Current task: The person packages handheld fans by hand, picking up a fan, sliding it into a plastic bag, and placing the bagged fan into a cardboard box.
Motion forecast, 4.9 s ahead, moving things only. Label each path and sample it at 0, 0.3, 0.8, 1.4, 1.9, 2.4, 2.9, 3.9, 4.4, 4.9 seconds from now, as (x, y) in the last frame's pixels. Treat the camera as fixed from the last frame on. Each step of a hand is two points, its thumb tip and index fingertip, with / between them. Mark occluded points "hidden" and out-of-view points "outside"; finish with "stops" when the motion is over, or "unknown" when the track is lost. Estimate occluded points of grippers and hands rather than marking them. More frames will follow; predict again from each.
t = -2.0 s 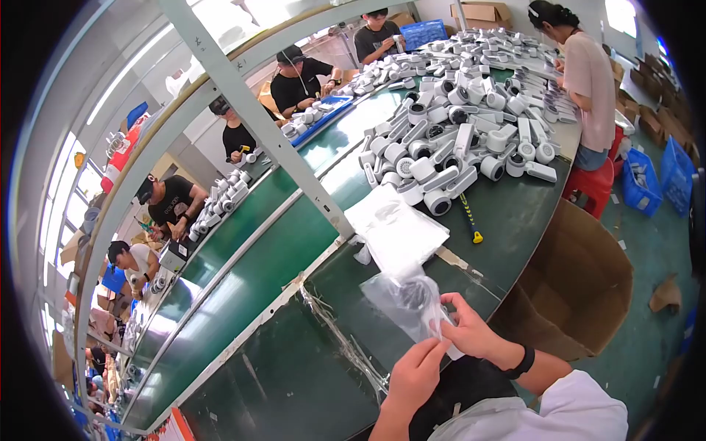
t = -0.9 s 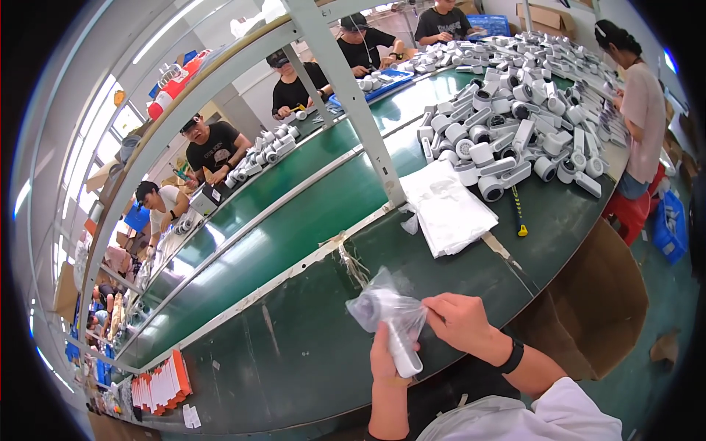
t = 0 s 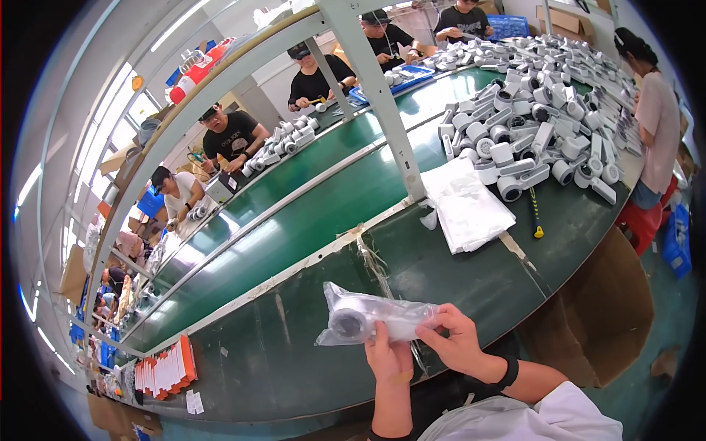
white handheld fan: (377, 320) (368, 319) (364, 327) (365, 326) (363, 327) (362, 329) (359, 334) outside hidden hidden
clear plastic bag: (373, 316) (366, 317) (359, 322) (360, 321) (360, 327) (359, 330) (357, 336) outside hidden hidden
left hand: (379, 321)/(373, 307) (366, 324)/(365, 305) (355, 330)/(364, 316) (353, 330)/(364, 314) (351, 331)/(362, 314) (352, 333)/(371, 316) (344, 340)/(355, 323) outside outside outside
right hand: (416, 334)/(421, 320) (424, 332)/(422, 331) (404, 349)/(402, 318) (404, 332)/(398, 331) (413, 339)/(413, 333) (386, 354)/(387, 349) (401, 359)/(404, 355) (374, 388)/(375, 389) (390, 383)/(391, 382) (378, 388)/(379, 387)

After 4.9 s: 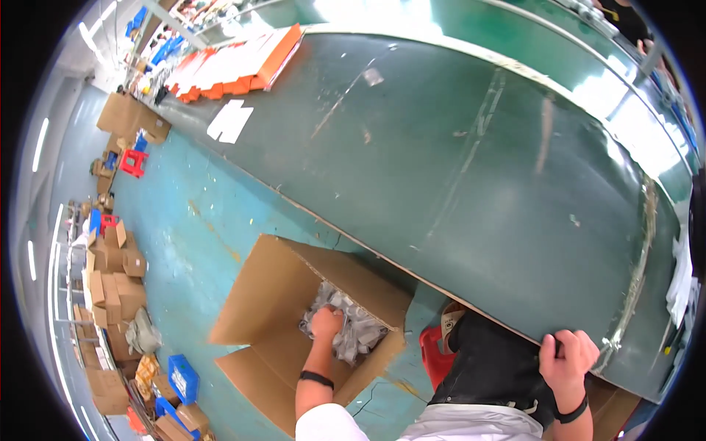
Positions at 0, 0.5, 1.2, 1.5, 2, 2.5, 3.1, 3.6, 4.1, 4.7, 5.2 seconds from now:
clear plastic bag: hidden hidden hidden hidden hidden hidden hidden hidden (673, 281) (660, 329) (651, 315)
left hand: (341, 312)/(332, 311) (516, 291)/(513, 280) (547, 265)/(540, 255) (560, 278)/(560, 270) (668, 313)/(675, 306) (666, 301)/(667, 295) (672, 294)/(672, 289) (672, 291)/(672, 285) (676, 285)/(674, 277) (652, 335)/(652, 331) (645, 305)/(648, 295)
right hand: (551, 336)/(559, 341) (572, 371)/(575, 365) unknown

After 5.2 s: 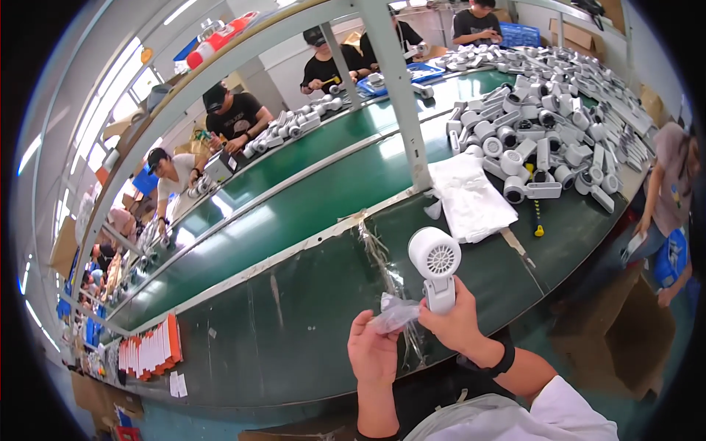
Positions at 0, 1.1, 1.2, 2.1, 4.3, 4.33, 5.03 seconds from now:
white handheld fan: (438, 271) (432, 349) (431, 347) (433, 337) (414, 298) stops
clear plastic bag: (396, 313) (419, 293) (417, 292) (396, 286) (401, 275) (402, 274) (400, 281)
left hand: (369, 324)/(369, 316) (392, 307)/(395, 303) (394, 308)/(397, 304) (403, 310)/(407, 307) (415, 321)/(410, 319) (416, 320)/(410, 318) (431, 329)/(428, 324)
right hand: (419, 309)/(429, 287) (447, 365)/(441, 308) (447, 362)/(437, 311) (447, 351)/(431, 314) (422, 309)/(427, 280) (422, 308)/(427, 281) (419, 305)/(425, 275)

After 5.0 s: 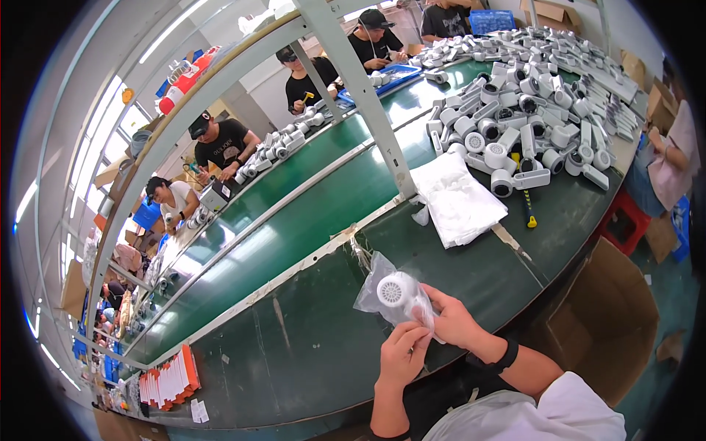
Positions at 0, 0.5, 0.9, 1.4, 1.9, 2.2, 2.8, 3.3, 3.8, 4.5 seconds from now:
white handheld fan: (409, 302) (413, 304) (408, 308) (408, 311) (380, 335) (364, 337) (356, 335) (335, 341) (308, 371) outside
clear plastic bag: (392, 291) (399, 289) (395, 295) (399, 300) (374, 323) (367, 327) (356, 333) (334, 342) (305, 369) outside
left hand: (427, 334)/(423, 331) (408, 329)/(400, 326) (400, 328)/(399, 326) (421, 345)/(417, 339) (370, 330)/(378, 319) (348, 336)/(363, 321) (338, 343)/(351, 321) (331, 345)/(336, 329) (299, 378)/(309, 364) outside
right hand: (413, 312)/(417, 282) (425, 291)/(412, 298) (424, 293)/(408, 308) (426, 293)/(414, 303) (410, 323)/(408, 320) (418, 322)/(417, 318) (391, 343)/(393, 334) (370, 355)/(372, 340) (394, 372)/(392, 366) (401, 380)/(403, 373)

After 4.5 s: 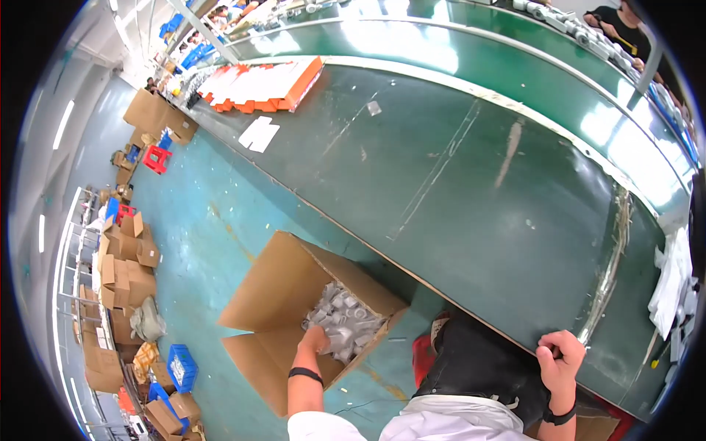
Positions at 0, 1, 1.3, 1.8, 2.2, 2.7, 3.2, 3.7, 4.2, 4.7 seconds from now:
white handheld fan: (671, 329) (671, 329) (671, 329) (671, 329) (670, 325) hidden (636, 399) (634, 395) stops
left hand: (322, 339)/(320, 336) (343, 304)/(338, 300) (306, 272)/(306, 269) (491, 267)/(490, 258) (545, 260)/(551, 245) (651, 317)/(660, 307) (655, 302)/(655, 298) (658, 299)/(659, 294) (665, 288)/(665, 281) (669, 295)/(668, 289)
right hand: (539, 347)/(545, 343) (539, 352)/(555, 347) (520, 345)/(530, 344) (625, 386)/(631, 381) unknown

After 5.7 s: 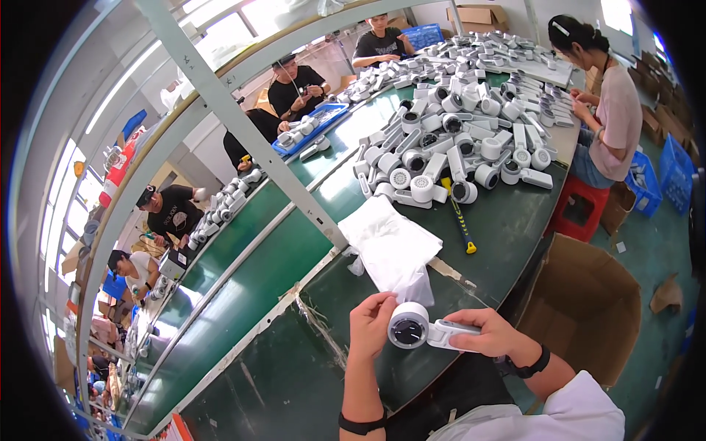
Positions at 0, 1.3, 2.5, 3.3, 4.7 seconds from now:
white handheld fan: (430, 332) (428, 354) (448, 379) outside outside
clear plastic bag: (406, 287) (430, 315) (369, 348) (293, 432) (255, 438)
left hand: (394, 298)/(396, 294) (384, 324)/(387, 319) (324, 347)/(328, 344) (294, 431)/(294, 424) outside/(293, 438)
right hand: (452, 342)/(441, 324) (451, 363)/(439, 346) (463, 387)/(448, 367) outside/(321, 419) outside/(295, 410)

